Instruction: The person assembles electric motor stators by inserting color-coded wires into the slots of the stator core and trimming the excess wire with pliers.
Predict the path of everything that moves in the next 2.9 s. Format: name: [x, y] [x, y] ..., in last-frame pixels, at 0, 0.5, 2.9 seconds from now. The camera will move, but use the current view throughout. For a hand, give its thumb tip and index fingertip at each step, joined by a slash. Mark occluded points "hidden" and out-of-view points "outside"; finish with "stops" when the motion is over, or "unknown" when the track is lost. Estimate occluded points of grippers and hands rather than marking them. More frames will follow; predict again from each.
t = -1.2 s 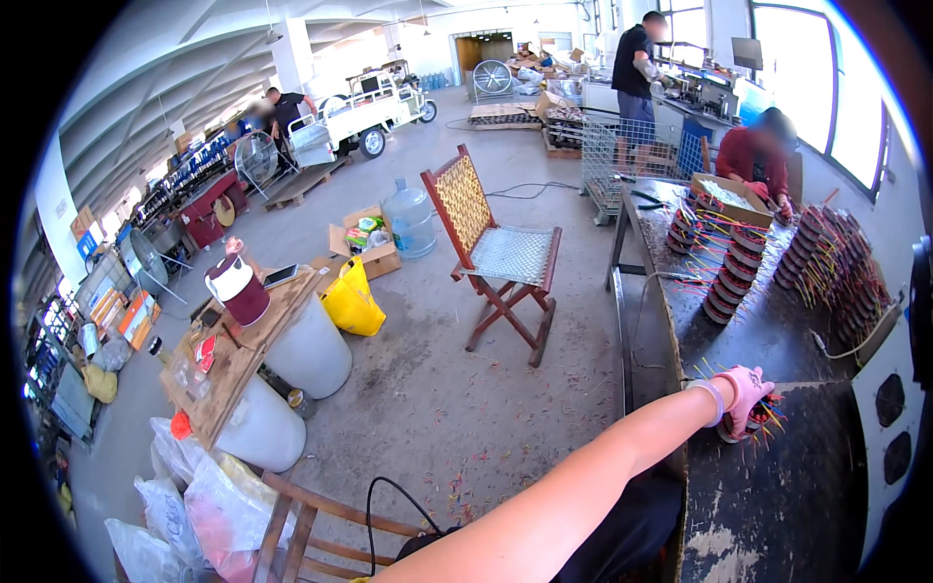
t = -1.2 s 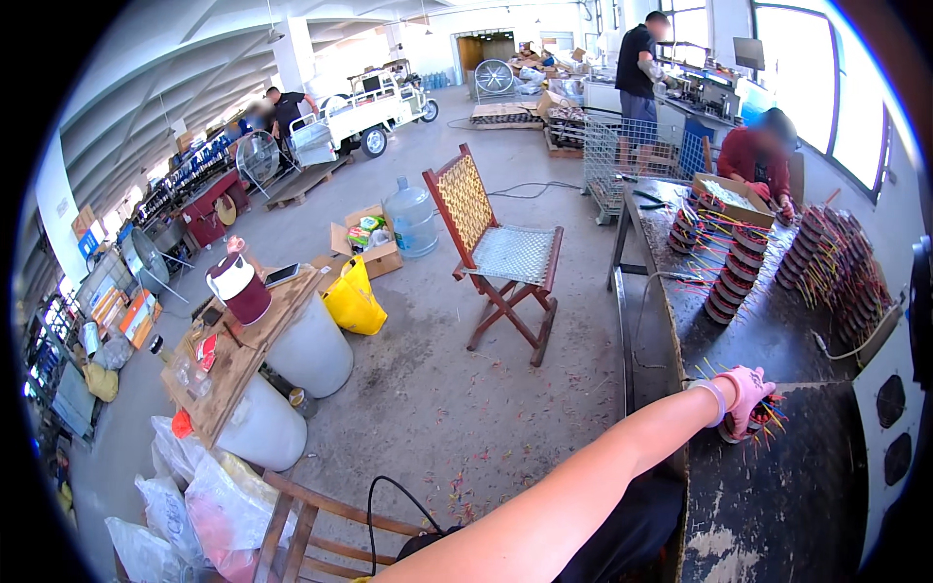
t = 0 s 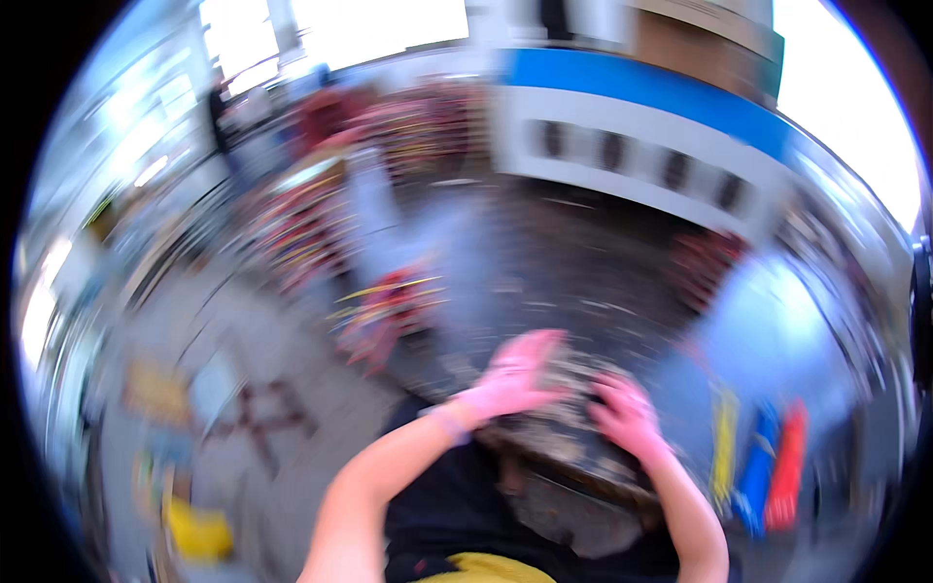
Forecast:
left hand: [565, 402]/[561, 336] [547, 420]/[549, 362] [654, 406]/[658, 402]
right hand: [605, 415]/[605, 392] [758, 310]/[742, 310] outside/[626, 569]

